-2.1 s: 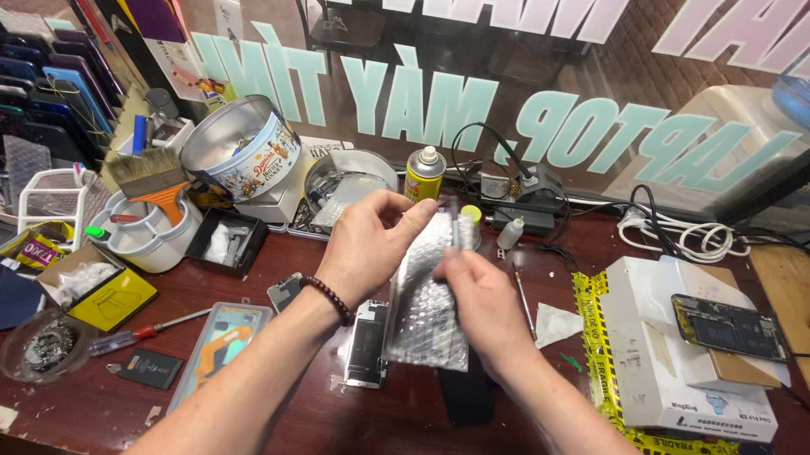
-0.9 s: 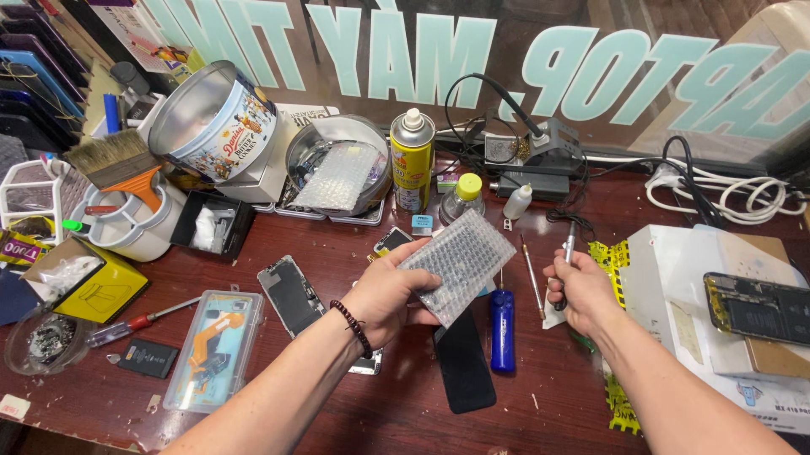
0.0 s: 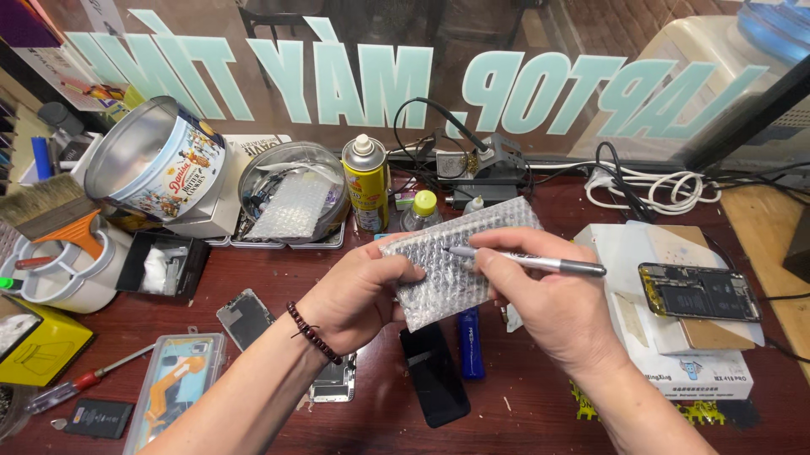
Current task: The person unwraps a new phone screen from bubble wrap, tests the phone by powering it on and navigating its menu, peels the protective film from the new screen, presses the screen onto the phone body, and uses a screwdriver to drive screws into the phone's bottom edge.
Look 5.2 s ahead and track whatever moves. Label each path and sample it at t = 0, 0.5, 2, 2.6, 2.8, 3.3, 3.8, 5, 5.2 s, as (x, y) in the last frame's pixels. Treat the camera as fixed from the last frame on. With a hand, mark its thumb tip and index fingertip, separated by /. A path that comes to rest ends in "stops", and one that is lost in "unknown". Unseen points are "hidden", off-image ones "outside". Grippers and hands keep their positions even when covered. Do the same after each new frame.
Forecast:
bubble wrap pouch with a screen inside: (458, 263) (437, 270) (422, 267) (421, 264) (422, 263) (424, 260) (426, 259) (216, 242) (223, 224)
grey marker pen: (529, 260) (518, 259) (519, 256) (547, 238) (547, 238) (553, 239) (565, 234) (499, 252) (453, 252)
left hand: (423, 272)/(445, 240) (398, 280)/(429, 243) (378, 274)/(408, 240) (374, 274)/(404, 241) (375, 271)/(406, 239) (375, 269)/(406, 240) (383, 266)/(413, 234) (194, 276)/(211, 262) (204, 253)/(214, 246)
right hand: (483, 263)/(474, 249) (472, 257)/(465, 252) (471, 254)/(463, 258) (503, 228)/(492, 230) (501, 226)/(492, 230) (508, 227)/(496, 230) (522, 218)/(508, 228) (461, 246)/(459, 249) (417, 248)/(416, 255)

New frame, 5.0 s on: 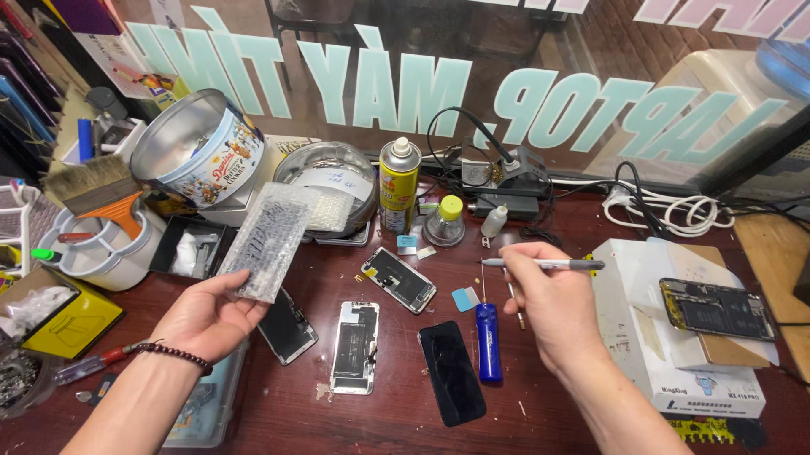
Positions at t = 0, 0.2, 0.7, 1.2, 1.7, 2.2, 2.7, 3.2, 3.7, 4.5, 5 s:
bubble wrap pouch with a screen inside: (266, 240) (273, 224) (307, 187) stops
grey marker pen: (544, 263) (497, 259) (531, 274) (613, 306) (693, 351) (669, 290) (573, 287) (411, 309) (306, 275) (300, 278) (300, 278)
black marker cap: hidden hidden hidden (537, 289) (546, 292) (557, 295) (513, 304) (392, 347) hidden hidden (304, 307)
black replacement phone screen: (400, 279) (400, 279) (400, 279) (400, 279) (400, 279) (400, 279) (400, 279) (400, 279) (400, 279) (400, 280) (425, 271)
small yellow tape tab: (368, 272) (368, 272) (368, 272) (368, 272) (368, 272) (368, 272) (368, 272) (368, 272) (368, 272) (368, 272) (395, 251)
left hand: (243, 272)/(257, 260) (252, 251)/(260, 245) (294, 190)/(288, 190) (449, 259)/(444, 257) (545, 298)/(529, 289) (559, 306)/(560, 297) (523, 310)/(513, 310) (409, 330)/(399, 334) (316, 288)/(298, 294) (354, 309)/(350, 310) (380, 265)/(395, 278)
right hand: (507, 255)/(504, 259) (465, 255)/(462, 262) (493, 270)/(489, 278) (585, 301)/(580, 302) (646, 343)/(638, 341) (627, 280)/(622, 285) (541, 280)/(543, 301) (458, 297)/(454, 312) (496, 325)/(494, 334) (411, 318)/(422, 265) (426, 309)/(457, 255)

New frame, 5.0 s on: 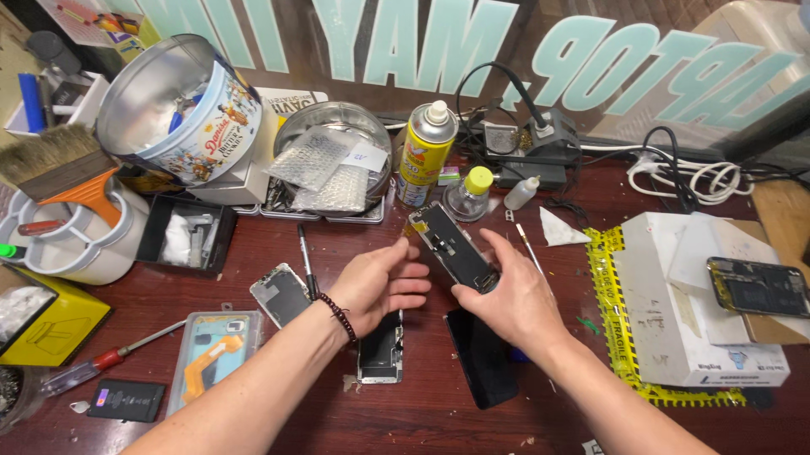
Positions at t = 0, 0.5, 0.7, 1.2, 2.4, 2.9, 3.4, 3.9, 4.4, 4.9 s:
black replacement phone screen: (453, 249) (597, 263) (679, 279) outside outside outside outside outside outside outside
small yellow tape tab: (419, 227) (538, 235) (618, 243) (732, 245) hidden hidden hidden hidden hidden (627, 280)
left hand: (402, 243)/(417, 256) (538, 220)/(549, 230) (619, 231)/(615, 243) (720, 240)/(710, 252) (594, 283)/(576, 294) (663, 248)/(634, 277) outside outside outside (738, 262)/(752, 275)
right hand: (458, 292)/(488, 232) (693, 255)/(622, 252) (740, 284)/(685, 270) outside outside outside outside outside outside outside

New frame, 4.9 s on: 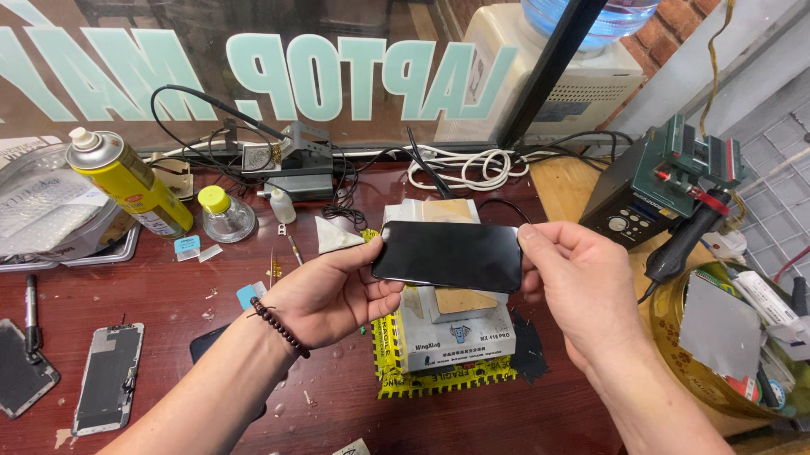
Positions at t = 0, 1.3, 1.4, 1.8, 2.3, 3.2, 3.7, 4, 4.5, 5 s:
black replacement phone screen: (448, 255) (434, 247) (422, 252) (428, 251) (425, 252) (426, 248) (441, 235) (457, 230) (454, 235) (453, 237)
left hand: (374, 238)/(391, 248) (383, 237)/(390, 216) (396, 233)/(388, 212) (380, 233)/(399, 212) (368, 240)/(401, 224) (374, 235)/(392, 212) (400, 226)/(412, 228) (406, 222)/(415, 228) (402, 226)/(416, 230) (402, 231)/(417, 230)
right hand: (523, 232)/(513, 245) (494, 264)/(496, 263) (474, 273)/(478, 270) (483, 273)/(487, 274) (478, 269)/(480, 268) (520, 257)/(510, 236) (528, 222)/(534, 204) (547, 212)/(514, 213) (524, 220)/(528, 205) (468, 226)/(495, 186)

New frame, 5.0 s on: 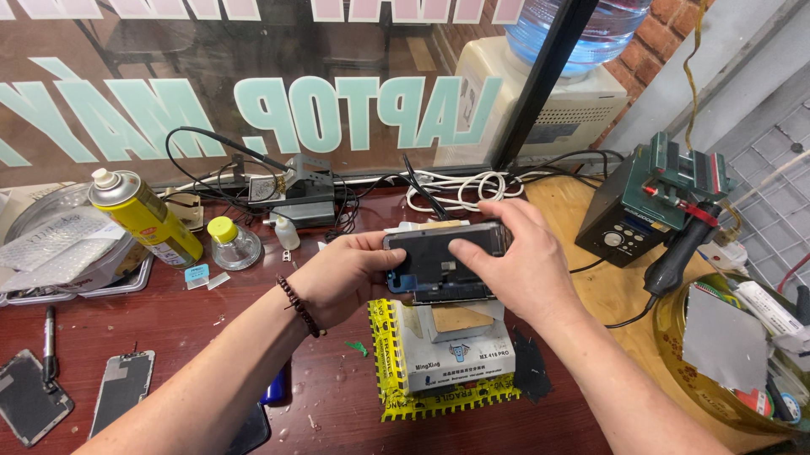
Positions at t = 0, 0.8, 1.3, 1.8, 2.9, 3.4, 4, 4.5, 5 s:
black replacement phone screen: (445, 257) (447, 239) stops
left hand: (397, 252)/(412, 251) (417, 242)/(428, 233) (420, 243)/(431, 236) (421, 244)/(432, 236) (419, 245)/(430, 236) stops
right hand: (459, 245)/(483, 206) (458, 276)/(441, 264) (462, 284)/(441, 273) (461, 283)/(442, 271) (456, 284)/(439, 273) (457, 281)/(441, 271) (455, 283)/(441, 273) (447, 283)/(439, 278) (466, 272)/(460, 254)

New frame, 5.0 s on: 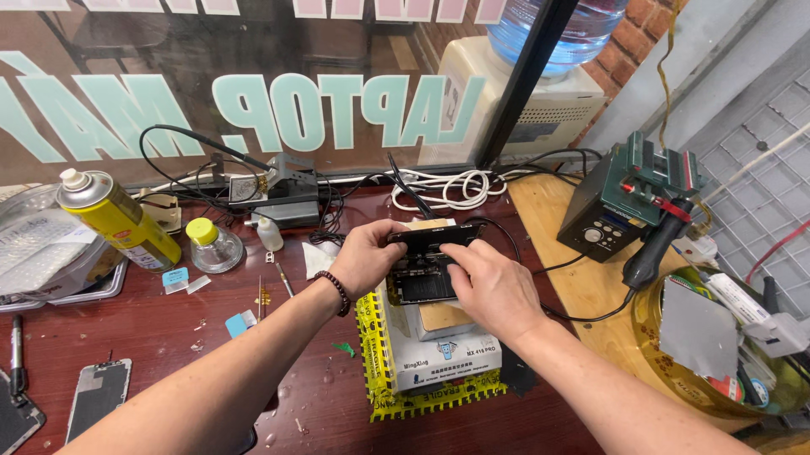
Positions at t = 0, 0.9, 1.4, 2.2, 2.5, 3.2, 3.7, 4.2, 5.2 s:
black replacement phone screen: (433, 238) (438, 245) (444, 247) (444, 241) (443, 242) (438, 238) (440, 249) (441, 275) (428, 276)
left hand: (407, 246)/(414, 240) (410, 264)/(420, 244) (419, 258)/(422, 244) (421, 263)/(421, 243) (423, 269)/(419, 243) (407, 248)/(419, 237) (434, 264)/(422, 251) (424, 307)/(427, 260) (384, 268)/(389, 270)
right hand: (452, 269)/(446, 250) (447, 289)/(429, 274) (444, 286)/(436, 275) (441, 281)/(435, 282) (446, 276)/(439, 271) (447, 284)/(434, 268) (446, 288)/(441, 279) (472, 286)/(482, 244) (454, 313)/(443, 254)

